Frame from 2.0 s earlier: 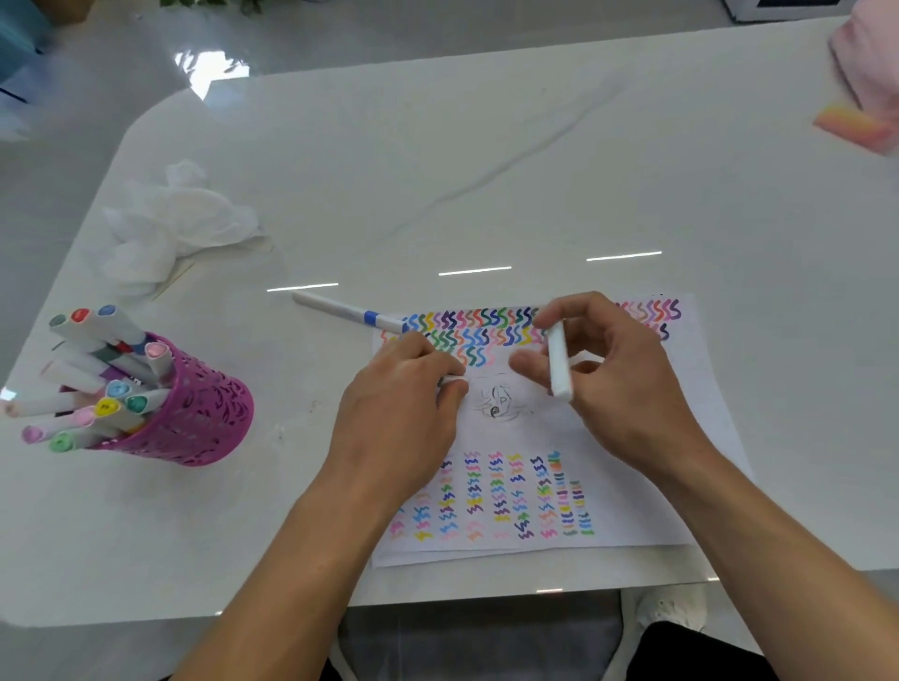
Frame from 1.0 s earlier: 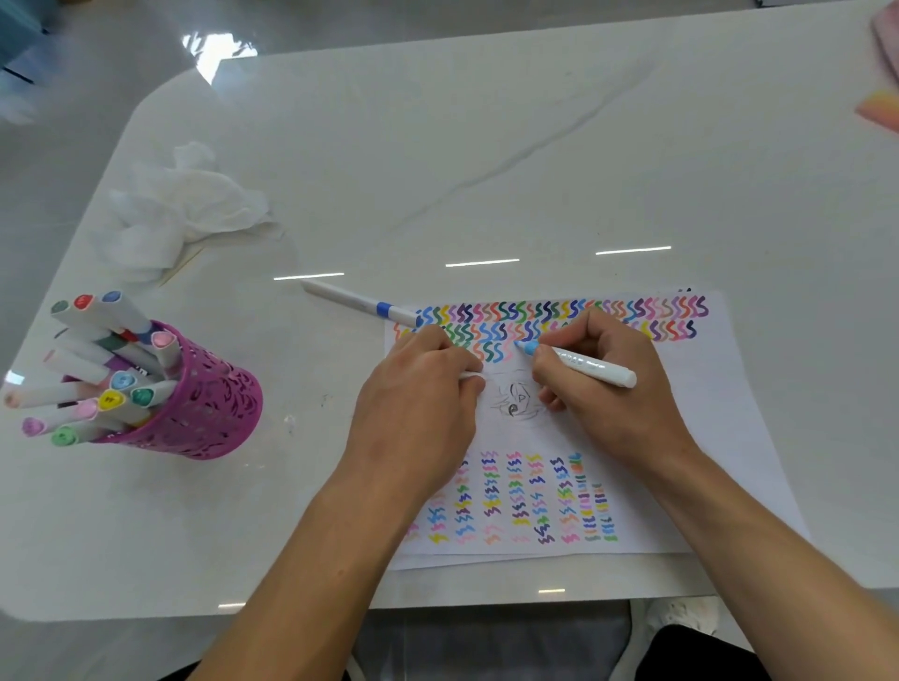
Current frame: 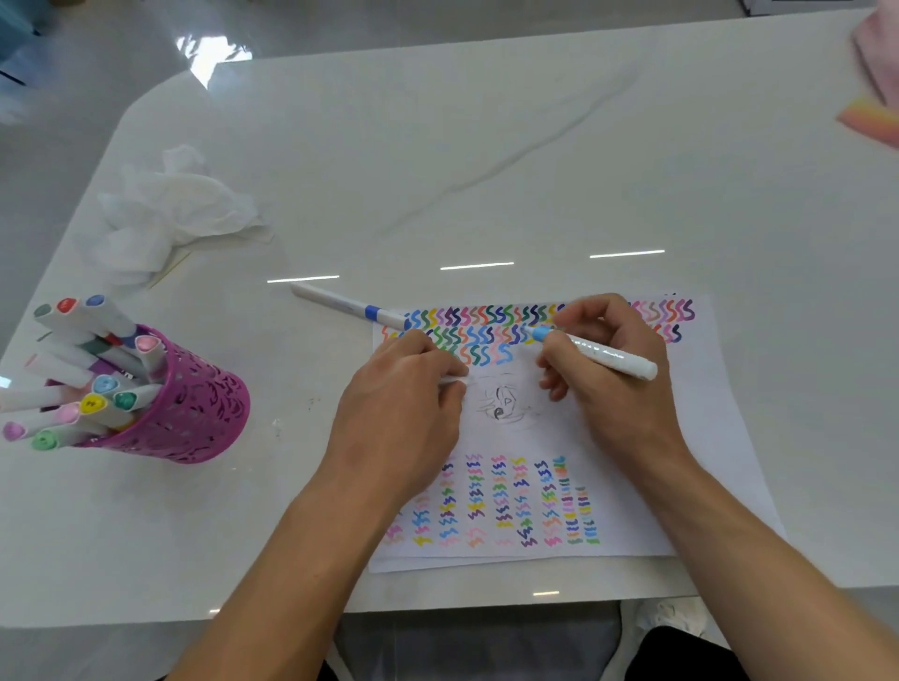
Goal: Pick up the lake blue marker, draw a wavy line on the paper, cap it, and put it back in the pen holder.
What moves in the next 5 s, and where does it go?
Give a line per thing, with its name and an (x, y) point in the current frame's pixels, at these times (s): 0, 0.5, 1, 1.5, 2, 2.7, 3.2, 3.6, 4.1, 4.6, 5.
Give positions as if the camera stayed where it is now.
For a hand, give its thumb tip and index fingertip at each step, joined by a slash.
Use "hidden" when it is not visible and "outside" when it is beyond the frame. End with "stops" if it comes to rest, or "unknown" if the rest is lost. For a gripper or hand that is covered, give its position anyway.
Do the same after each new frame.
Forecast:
lake blue marker: (597, 352) (610, 300) (601, 308) (578, 305) (570, 312) (485, 304) (241, 302) (18, 329) (86, 342) (135, 359) (140, 355)
lake blue marker cap: (452, 381) (464, 346) (487, 347) (495, 344) (488, 343) (427, 302) (217, 262) outside (88, 332) (109, 336) (124, 339)
left hand: (460, 372)/(466, 361) (463, 342)/(482, 335) (469, 345)/(497, 338) (488, 346)/(509, 328) (480, 340)/(507, 326) (438, 299)/(445, 286) (208, 271)/(219, 220) outside (103, 342)/(100, 282) (146, 351)/(134, 303) (210, 339)/(213, 295)
right hand: (549, 340)/(555, 329) (562, 298)/(552, 285) (547, 315)/(555, 316) (545, 294)/(537, 307) (554, 284)/(529, 315) (537, 284)/(536, 286) (553, 327)/(547, 338) (544, 329)/(538, 337) stops

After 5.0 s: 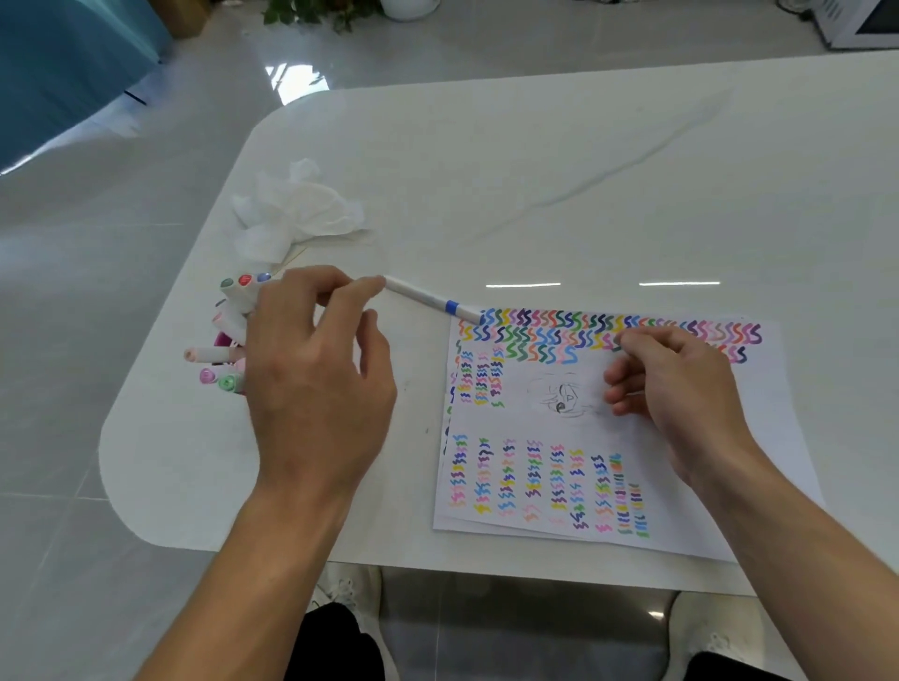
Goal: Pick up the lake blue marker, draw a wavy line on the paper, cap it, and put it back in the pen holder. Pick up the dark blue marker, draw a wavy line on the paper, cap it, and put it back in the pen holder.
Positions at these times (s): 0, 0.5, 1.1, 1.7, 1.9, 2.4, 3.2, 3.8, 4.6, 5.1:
dark blue marker: (431, 300) (431, 300) (412, 317) (520, 300) (541, 319) (594, 366) (600, 390) (620, 385) (625, 362) (649, 381)
dark blue marker cap: (469, 316) (469, 316) (450, 338) (527, 298) (533, 313) (546, 350) (558, 370) (555, 355) (536, 393) (540, 401)
left hand: (357, 313)/(363, 277) (447, 342)/(462, 319) (442, 339)/(454, 318) (514, 298)/(537, 267) (537, 305)/(572, 262) (565, 344)/(565, 340) (561, 351)/(581, 358) (557, 336)/(571, 340) (554, 386)/(556, 378) (562, 395)/(559, 381)
right hand: (624, 332)/(617, 338) (625, 343)/(614, 346) (621, 349)/(622, 341) (613, 345)/(611, 339) (581, 349)/(586, 326) (570, 364)/(570, 360) (575, 373)/(625, 409) (592, 356)/(619, 403) (595, 351)/(610, 342) (613, 363)/(626, 367)

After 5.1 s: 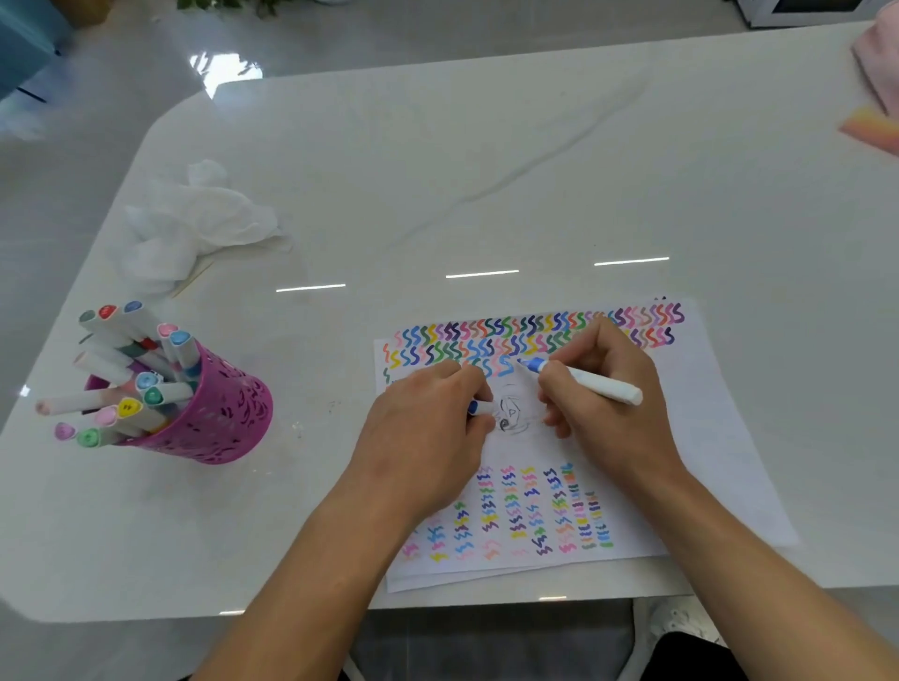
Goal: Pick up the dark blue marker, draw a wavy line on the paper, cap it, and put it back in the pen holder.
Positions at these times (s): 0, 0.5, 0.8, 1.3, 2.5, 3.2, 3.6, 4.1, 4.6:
dark blue marker: (584, 381) (583, 379) (585, 382) (606, 371) (600, 327) (583, 325) (591, 328) (456, 298) (327, 291)
dark blue marker cap: (482, 407) (482, 408) (480, 409) (480, 408) (473, 343) (497, 349) (503, 345) (416, 297) (328, 281)
left hand: (496, 405)/(493, 390) (495, 404)/(492, 392) (494, 406)/(490, 397) (493, 403)/(490, 396) (458, 345)/(484, 332) (487, 349)/(505, 339) (495, 344)/(512, 331) (438, 295)/(427, 282) (331, 287)/(322, 241)
right hand: (543, 368)/(558, 370) (543, 364)/(562, 373) (546, 369)/(565, 375) (562, 354)/(578, 359) (558, 325)/(547, 328) (551, 318)/(543, 333) (557, 318)/(546, 330) (540, 312)/(539, 329) (537, 350)/(533, 352)

